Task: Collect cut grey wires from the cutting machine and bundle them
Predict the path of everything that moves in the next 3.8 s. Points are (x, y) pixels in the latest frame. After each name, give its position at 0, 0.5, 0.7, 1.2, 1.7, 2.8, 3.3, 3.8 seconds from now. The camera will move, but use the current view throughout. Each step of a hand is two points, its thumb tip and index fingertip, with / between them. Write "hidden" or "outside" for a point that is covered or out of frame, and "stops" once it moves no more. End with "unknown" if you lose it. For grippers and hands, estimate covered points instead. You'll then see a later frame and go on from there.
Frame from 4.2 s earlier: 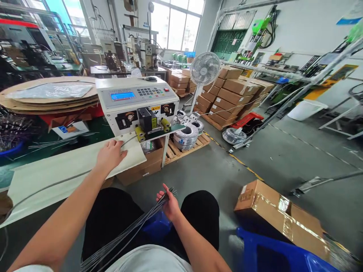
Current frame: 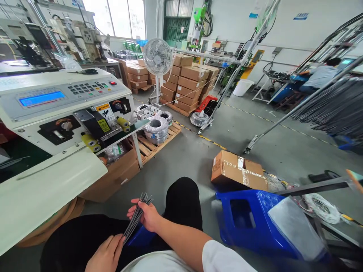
bundle of grey wires: (129, 228) (121, 237) (123, 234) (104, 271) (124, 235) (114, 244) (120, 241) (103, 264)
cut grey wire: hidden (37, 183) (37, 183) (37, 183) (59, 169) outside hidden hidden

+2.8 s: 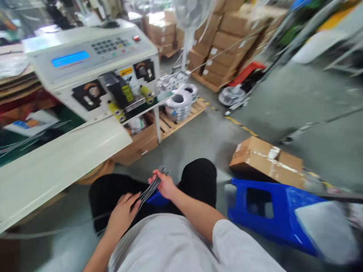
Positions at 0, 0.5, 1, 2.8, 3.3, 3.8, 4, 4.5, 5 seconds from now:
bundle of grey wires: (139, 201) (143, 199) (131, 212) (140, 201) (140, 201) (133, 210) (129, 214) (134, 209) (142, 200)
cut grey wire: hidden (87, 148) (87, 148) (80, 224) hidden hidden hidden hidden hidden

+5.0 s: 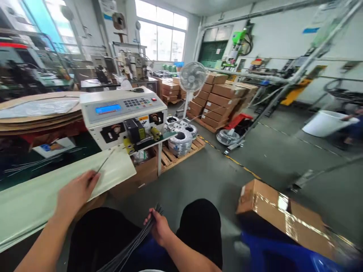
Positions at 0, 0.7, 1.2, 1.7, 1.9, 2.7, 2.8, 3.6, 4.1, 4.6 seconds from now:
bundle of grey wires: (133, 246) (128, 246) (122, 254) (120, 253) (120, 255) (118, 255) (119, 254) (129, 245) (117, 257) (117, 259)
cut grey wire: (65, 204) (63, 265) (84, 262) hidden hidden hidden hidden hidden hidden hidden
cut grey wire: hidden (110, 168) (110, 168) (110, 168) (110, 168) (56, 202) (58, 206) (79, 241) hidden hidden
left hand: (103, 177)/(100, 179) (139, 232)/(133, 240) unknown

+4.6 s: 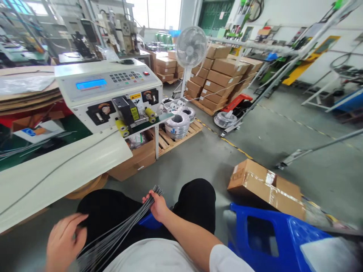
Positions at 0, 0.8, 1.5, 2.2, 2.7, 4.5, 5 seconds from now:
bundle of grey wires: (120, 232) (121, 231) (125, 226) (122, 227) (124, 229) (125, 226) (121, 228)
cut grey wire: (54, 171) (42, 182) (60, 241) hidden hidden hidden hidden
cut grey wire: hidden hidden hidden (83, 158) (83, 158) (51, 249) (89, 245)
left hand: (85, 221)/(94, 209) (97, 152)/(95, 146) (131, 216)/(132, 215) unknown

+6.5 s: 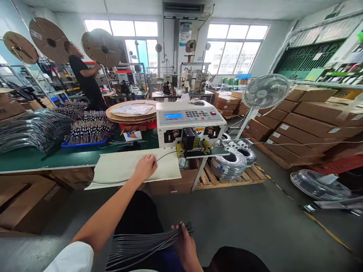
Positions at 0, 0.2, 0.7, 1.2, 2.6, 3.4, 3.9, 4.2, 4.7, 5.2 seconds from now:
cut grey wire: (130, 179) (129, 178) (117, 221) (118, 221) hidden hidden hidden hidden hidden hidden
cut grey wire: hidden hidden hidden (146, 156) (129, 169) (116, 220) (114, 218) (107, 230) hidden hidden
left hand: (155, 163)/(154, 162) (148, 170)/(148, 170) (154, 236)/(155, 235) (130, 227)/(133, 224) (159, 161)/(158, 153) (151, 236)/(152, 231) (150, 241)/(153, 236) (122, 232)/(128, 223) (110, 235)/(115, 227) (150, 180)/(153, 171)

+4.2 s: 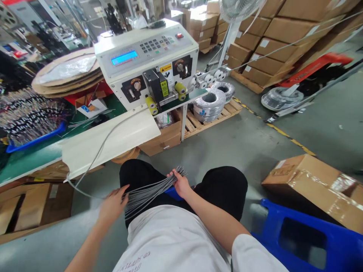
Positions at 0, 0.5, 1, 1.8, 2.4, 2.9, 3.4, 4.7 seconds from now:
bundle of grey wires: (153, 190) (148, 195) (152, 194) (153, 192) (158, 187) (157, 189) (151, 191) (152, 192)
cut grey wire: (102, 147) (102, 147) (102, 147) (115, 167) (119, 190) (114, 187) (103, 203) hidden
cut grey wire: hidden hidden hidden hidden hidden (113, 141) (113, 141) (114, 170)
left hand: (127, 194)/(130, 186) (118, 199)/(121, 193) (129, 148)/(128, 138) (136, 161)/(137, 155) (160, 183)/(159, 185) (153, 183)/(151, 184) unknown

